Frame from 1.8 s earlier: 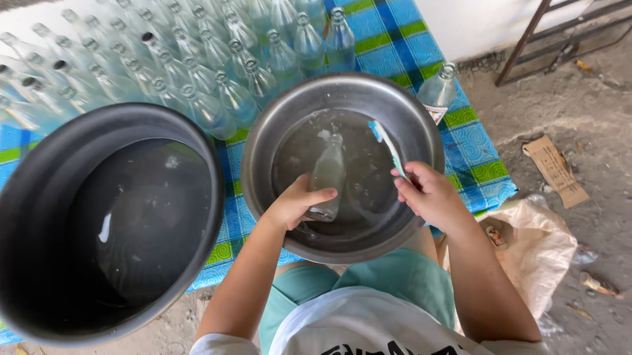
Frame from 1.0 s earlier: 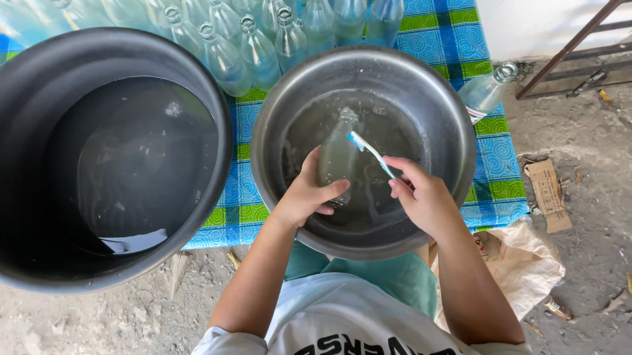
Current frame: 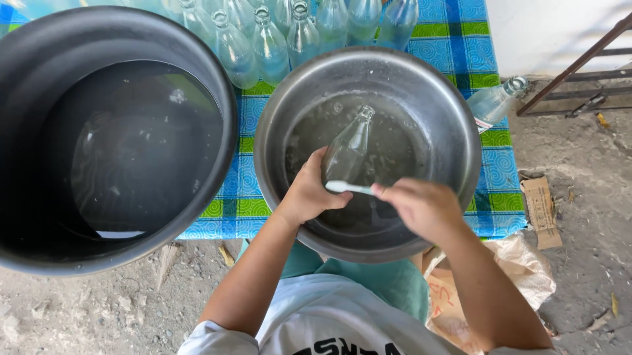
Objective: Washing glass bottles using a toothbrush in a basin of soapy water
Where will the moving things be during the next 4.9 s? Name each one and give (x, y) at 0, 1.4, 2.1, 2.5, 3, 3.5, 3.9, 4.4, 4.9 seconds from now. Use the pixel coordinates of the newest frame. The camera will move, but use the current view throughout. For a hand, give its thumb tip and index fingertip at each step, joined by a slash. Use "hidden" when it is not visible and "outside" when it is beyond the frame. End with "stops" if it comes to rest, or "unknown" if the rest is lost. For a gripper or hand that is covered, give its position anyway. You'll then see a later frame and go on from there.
clear glass bottle: (348, 151) (336, 141) (338, 144) (337, 143) (335, 141) (340, 144) (343, 147) (346, 151) (343, 154)
white and teal toothbrush: (363, 189) (372, 161) (369, 167) (370, 174) (370, 170) (376, 162) (370, 172) (365, 177) (364, 182)
left hand: (357, 196)/(332, 148) (321, 151)/(325, 144) (331, 145)/(321, 142) (329, 144)/(320, 139) (327, 142)/(317, 140) (323, 142)/(318, 142) (357, 181)/(323, 142) (353, 191)/(327, 147) (352, 191)/(324, 148)
right hand: (391, 195)/(380, 193) (395, 180)/(390, 180) (393, 179)/(390, 178) (394, 183)/(390, 184) (396, 184)/(392, 184) (400, 177)/(396, 179) (393, 184)/(392, 184) (390, 189)/(387, 188) (390, 192)/(387, 192)

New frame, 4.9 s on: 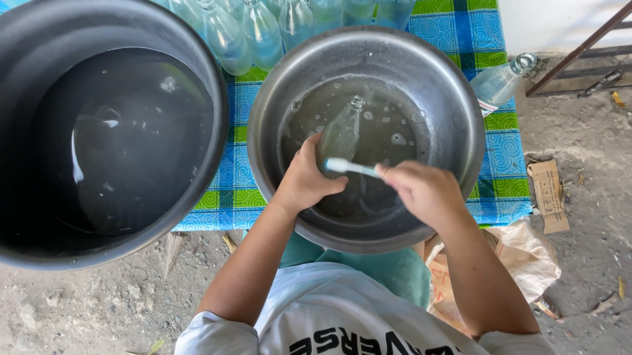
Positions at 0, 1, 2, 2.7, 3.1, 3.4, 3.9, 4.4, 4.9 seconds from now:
white and teal toothbrush: (361, 170) (376, 152) (361, 167) (364, 162) (369, 156) (365, 163) (377, 147) (357, 173) (357, 173)
left hand: (350, 178)/(321, 135) (338, 176)/(313, 145) (341, 177)/(313, 141) (348, 171)/(315, 146) (351, 174)/(316, 147) (350, 177)/(316, 148) (351, 180)/(314, 147) stops
right hand: (388, 179)/(385, 179) (399, 173)/(397, 168) (389, 183)/(377, 175) (391, 182)/(383, 176) (395, 174)/(391, 173) (392, 182)/(386, 180) (400, 170)/(395, 163) (385, 182)/(379, 176) (387, 182)/(382, 182)

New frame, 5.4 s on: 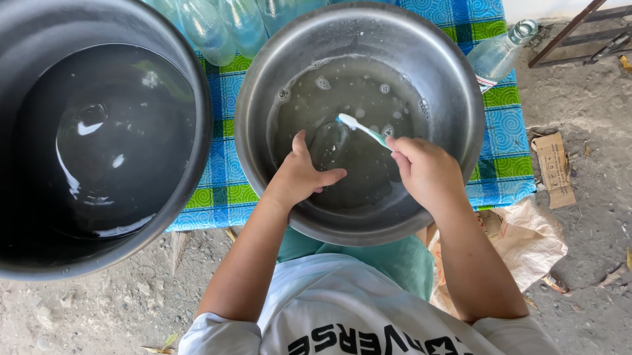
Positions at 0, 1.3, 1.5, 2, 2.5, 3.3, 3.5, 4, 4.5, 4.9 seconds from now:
clear glass bottle: (330, 144) (325, 129) (329, 127) (327, 128) (326, 130) (331, 131) (327, 126) (337, 129) stops
white and teal toothbrush: (370, 133) (355, 142) (370, 124) (371, 130) (360, 145) (353, 154) (350, 164) (364, 135) (375, 124) (365, 130)
left hand: (345, 174)/(303, 137) (323, 132)/(304, 117) (316, 129)/(309, 114) (303, 123)/(309, 110) (303, 121)/(307, 112) (309, 124)/(308, 113) (305, 121)/(305, 110) (325, 133)/(315, 112) (336, 144)/(315, 112) (340, 149)/(317, 114)
right hand: (395, 155)/(393, 151) (384, 165)/(381, 165) (391, 152)/(389, 149) (392, 157)/(391, 153) (387, 168)/(386, 166) (382, 173)/(381, 174) (382, 172)/(384, 173) (389, 159)/(389, 158) (395, 151)/(395, 146) (396, 157)/(393, 157)

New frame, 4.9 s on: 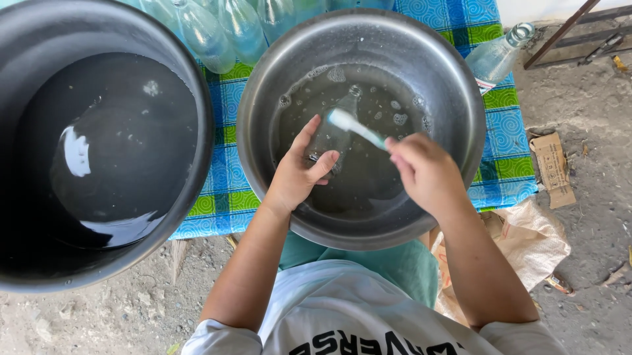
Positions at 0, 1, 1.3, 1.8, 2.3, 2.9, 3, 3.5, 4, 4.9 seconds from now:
clear glass bottle: (334, 131) (320, 125) (326, 127) (327, 127) (322, 121) (316, 118) (317, 118) (328, 126) (330, 126) (336, 134)
white and teal toothbrush: (363, 132) (387, 110) (364, 132) (356, 139) (346, 181) (379, 148) (366, 150) (370, 124) (373, 128) (374, 130)
left hand: (338, 151)/(316, 118) (309, 128)/(297, 118) (302, 128)/(304, 122) (304, 129)/(304, 119) (293, 128)/(295, 115) (300, 128)/(290, 111) (300, 129)/(291, 112) (320, 139)/(306, 113) (331, 152)/(311, 118) (347, 160)/(312, 128)
right hand: (394, 158)/(392, 158) (404, 150)/(400, 131) (391, 162)/(386, 149) (386, 166)/(380, 155) (384, 185)/(379, 185) (400, 170)/(395, 161) (394, 171)/(385, 161) (397, 159)/(387, 141) (398, 157)/(393, 146) (399, 160)/(391, 149)

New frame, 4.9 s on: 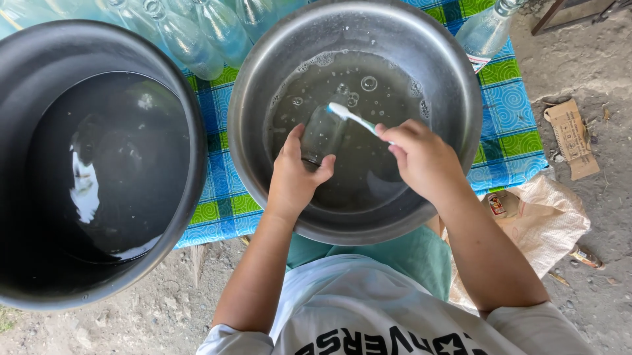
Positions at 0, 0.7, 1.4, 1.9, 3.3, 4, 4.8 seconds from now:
white and teal toothbrush: (361, 121) (342, 156) (363, 126) (357, 135) (379, 121) (377, 126) (386, 130)
left hand: (337, 156)/(300, 126) (334, 162)/(300, 134) (336, 155)/(299, 137) (336, 158)/(299, 139) (340, 167)/(302, 134) (358, 116)/(347, 107) (334, 118)/(344, 107)
right hand: (391, 150)/(381, 140) (379, 172)/(367, 165) (395, 154)/(381, 144) (388, 159)/(376, 148) (399, 146)/(395, 130) (398, 150)/(396, 137) (403, 153)/(401, 139)

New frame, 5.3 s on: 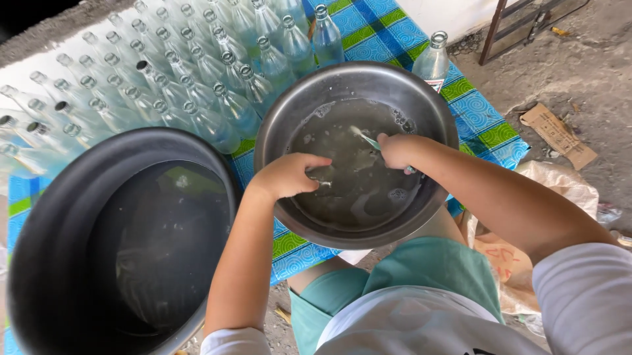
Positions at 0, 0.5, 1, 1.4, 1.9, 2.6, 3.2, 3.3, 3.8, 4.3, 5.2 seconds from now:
clear glass bottle: (321, 177) (329, 165) (315, 149) (320, 148) (316, 156) (318, 152) (317, 154) (319, 156) (315, 156) stops
white and teal toothbrush: (370, 141) (352, 144) (362, 125) (362, 129) (343, 138) (329, 158) (330, 158) (333, 150) (328, 162) (338, 141) (335, 142)
left hand: (317, 184)/(330, 164) (347, 175)/(315, 157) (329, 164)/(302, 140) (334, 172)/(306, 145) (333, 179)/(305, 150) (329, 167)/(304, 154) (327, 170)/(304, 158) (328, 173)/(304, 158) (326, 182)/(301, 159) (324, 186)/(300, 160) (323, 187)/(300, 160)
right hand: (391, 159)/(389, 138) (377, 148)/(372, 139) (381, 144)/(379, 140) (381, 146)/(375, 136) (351, 145)/(350, 144) (344, 167)/(345, 169) (342, 168)/(350, 172) (344, 160)/(352, 165) (337, 172)/(349, 175) (345, 153)/(355, 155) (343, 151)/(354, 153)

